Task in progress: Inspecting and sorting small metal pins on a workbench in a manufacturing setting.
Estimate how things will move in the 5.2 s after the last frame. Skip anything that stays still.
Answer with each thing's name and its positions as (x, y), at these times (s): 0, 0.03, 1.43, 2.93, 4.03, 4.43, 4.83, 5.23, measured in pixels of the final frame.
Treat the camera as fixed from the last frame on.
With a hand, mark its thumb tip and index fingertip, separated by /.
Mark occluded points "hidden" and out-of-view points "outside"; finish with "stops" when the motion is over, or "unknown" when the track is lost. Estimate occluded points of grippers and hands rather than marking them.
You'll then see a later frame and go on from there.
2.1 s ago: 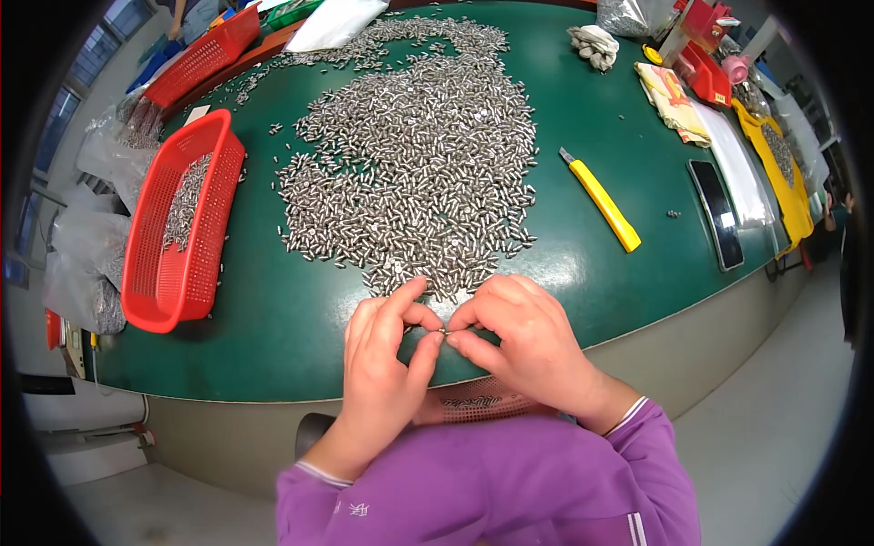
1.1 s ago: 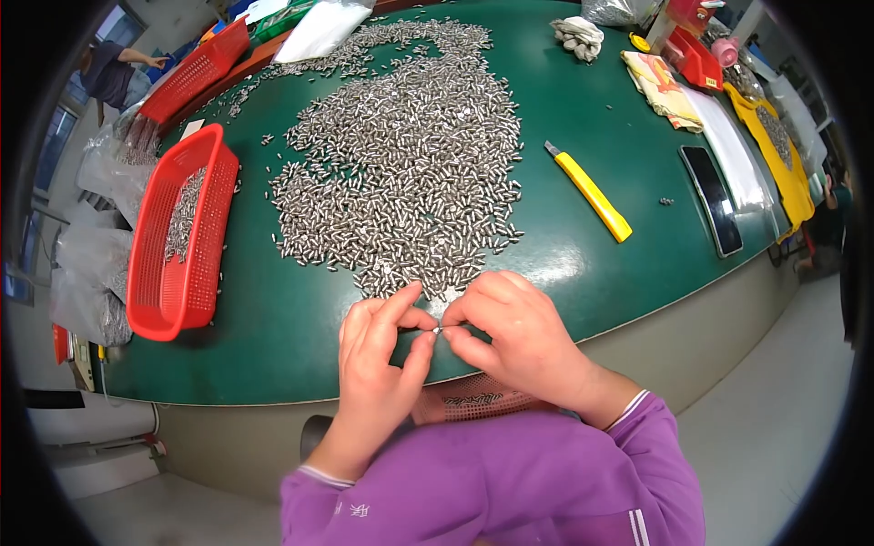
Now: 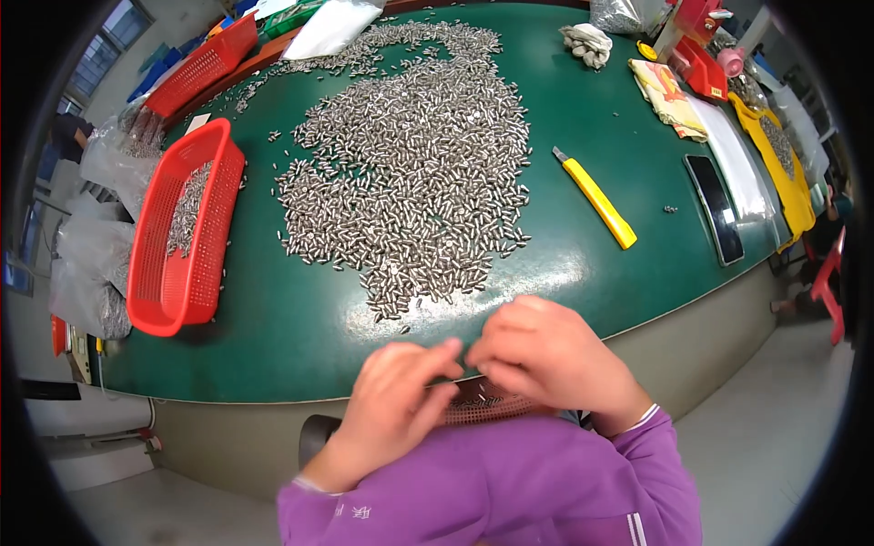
small bunch of metal pins: hidden hidden hidden hidden (451, 339) (451, 343) (453, 343) (494, 395)
left hand: (440, 377)/(445, 327) (436, 374)/(435, 322) (439, 344)/(425, 285) (414, 318)/(408, 264) (438, 346)/(428, 287) (433, 347)/(431, 293) (435, 347)/(436, 294) (440, 350)/(439, 298)
right hand: (485, 359)/(480, 351) (484, 353)/(478, 343) (461, 336)/(464, 326) (477, 300)/(476, 290) (467, 337)/(473, 329) (468, 343)/(474, 335) (468, 344)/(472, 334) (511, 392)/(508, 379)

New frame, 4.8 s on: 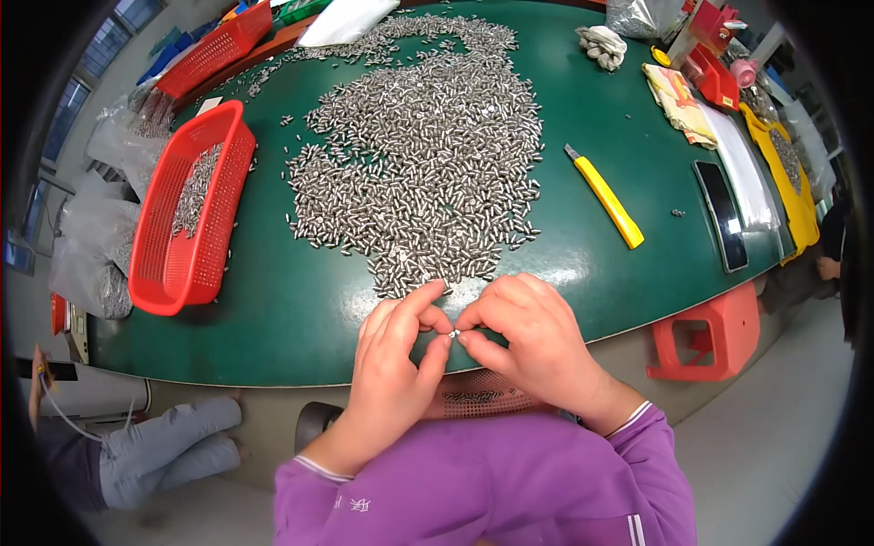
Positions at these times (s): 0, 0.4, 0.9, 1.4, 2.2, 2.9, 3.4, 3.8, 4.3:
yellow utility knife: (605, 197) (605, 197) (608, 206) (516, 362) (493, 363) (607, 253) (613, 235) stops
small bunch of metal pins: (455, 334) (494, 388) hidden hidden hidden hidden hidden hidden hidden
small metal pin: hidden (451, 333) (449, 334) (447, 334) (446, 335) (426, 328) (443, 326) (457, 321) (457, 324)
left hand: (437, 338)/(440, 284) (441, 341)/(443, 288) (432, 335)/(439, 272) (435, 340)/(425, 278) (436, 342)/(429, 295) (421, 334)/(394, 283) (433, 335)/(427, 285) (447, 331)/(438, 277) (440, 332)/(439, 276)
right hand: (471, 336)/(474, 326) (511, 386)/(508, 373) (617, 233)/(623, 209) (529, 399)/(519, 342) (523, 404)/(497, 350) (615, 307)/(607, 247) (504, 296)/(505, 286) (476, 320)/(483, 312) (473, 325)/(480, 319)

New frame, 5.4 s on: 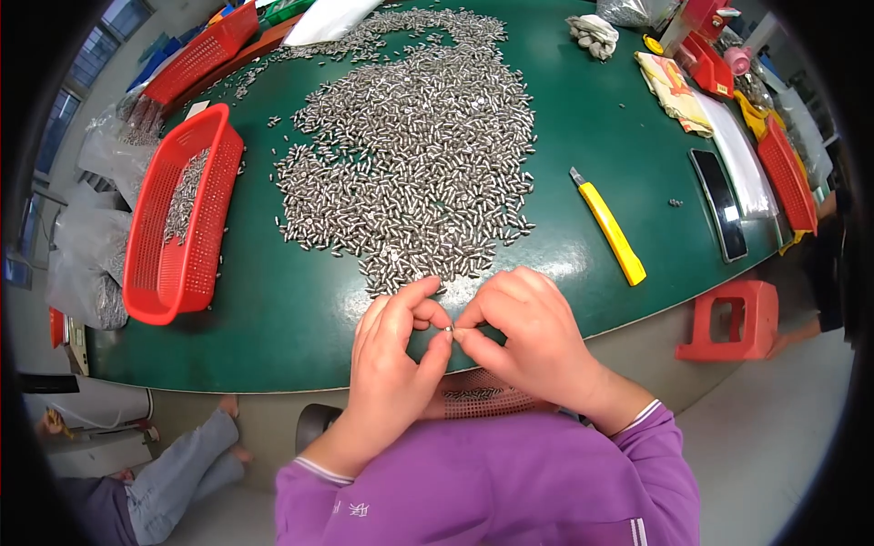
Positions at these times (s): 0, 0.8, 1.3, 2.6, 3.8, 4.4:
left hand: (436, 333)/(434, 280) (439, 341)/(436, 288) (421, 342)/(411, 281) (445, 326)/(441, 258) stops
right hand: (464, 334)/(475, 328) (469, 341)/(472, 330) (539, 312)/(538, 301) (478, 321)/(471, 307) (476, 317)/(475, 308) (475, 326)/(473, 312)

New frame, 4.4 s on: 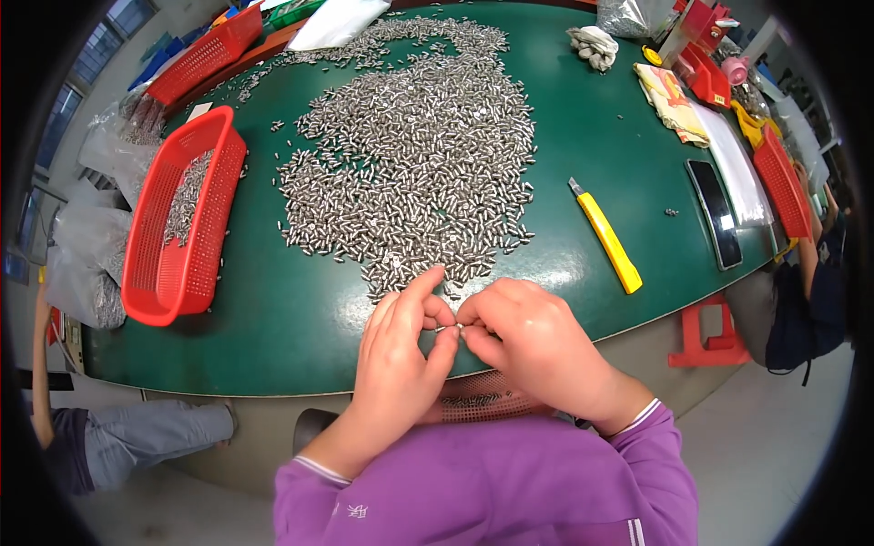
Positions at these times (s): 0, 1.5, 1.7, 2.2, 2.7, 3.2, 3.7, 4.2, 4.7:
small bunch of metal pins: hidden (453, 309) (455, 307) (452, 316) (451, 317) (451, 322) (450, 324) (450, 321) (469, 390)
left hand: (446, 330)/(440, 272) (451, 325)/(445, 266) (443, 324)/(438, 261) (442, 327)/(435, 264) (443, 326)/(437, 267) (441, 328)/(435, 271) (438, 334)/(432, 267) (406, 335)/(387, 264) (414, 327)/(402, 260)
right hand: (473, 332)/(472, 318) (477, 314)/(471, 298) (479, 313)/(472, 295) (475, 325)/(468, 307) (475, 321)/(467, 308) (465, 323)/(466, 313) (470, 333)/(468, 314) (463, 335)/(456, 305) (477, 392)/(468, 377)

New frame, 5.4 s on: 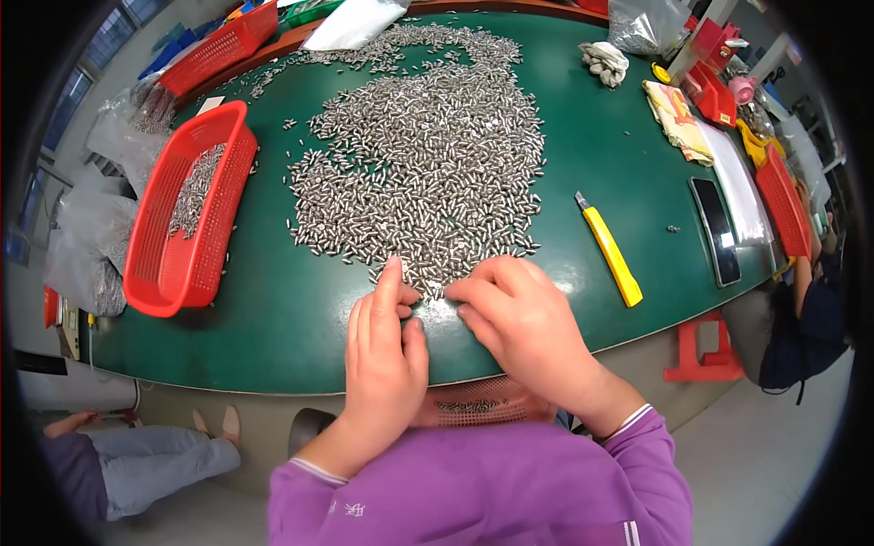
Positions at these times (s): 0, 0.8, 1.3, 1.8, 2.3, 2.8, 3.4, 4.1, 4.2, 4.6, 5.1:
left hand: (409, 324)/(393, 255) (401, 323)/(383, 257) (437, 314)/(440, 252) (418, 325)/(422, 275) (355, 318)/(349, 281) (374, 310)/(364, 270) (373, 307)/(355, 258) (373, 308)/(356, 262) (372, 306)/(357, 265) (419, 322)/(414, 271) (435, 322)/(431, 267)
right hand: (466, 310)/(457, 291) (567, 334)/(577, 326) (504, 324)/(497, 303) (615, 221)/(619, 194) (797, 247)/(794, 248) (774, 217)/(778, 213) (768, 177)/(766, 173) (779, 242)/(761, 249) (783, 243)/(763, 253) (507, 320)/(516, 284) (461, 309)/(453, 291)

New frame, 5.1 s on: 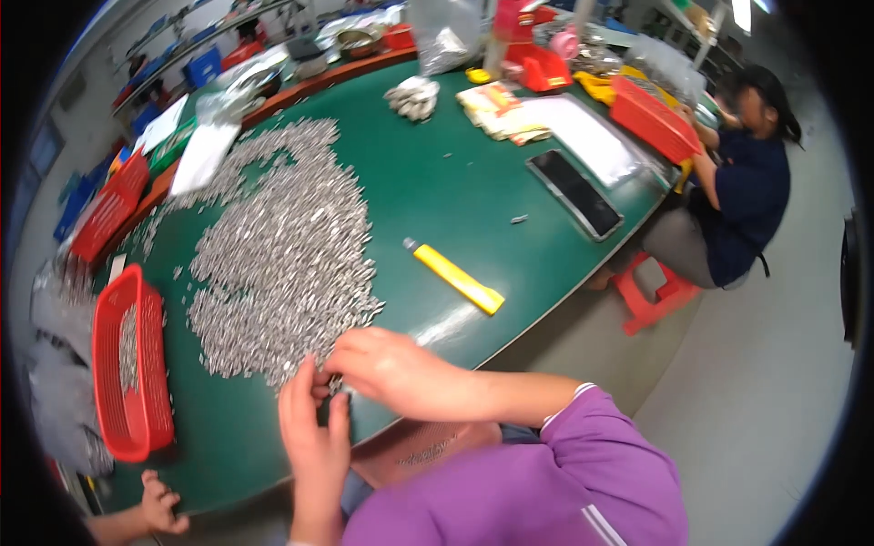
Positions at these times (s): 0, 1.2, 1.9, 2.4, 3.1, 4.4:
left hand: (340, 398)/(311, 356) (341, 401)/(317, 352) (343, 398)/(317, 354) (344, 401)/(317, 354) (342, 402)/(316, 358) (372, 447)/(355, 394)
right hand: (350, 380)/(335, 369) (362, 390)/(356, 377) (359, 387)/(357, 378) (362, 392)/(360, 380) (359, 392)/(360, 383) (388, 433)/(381, 421)

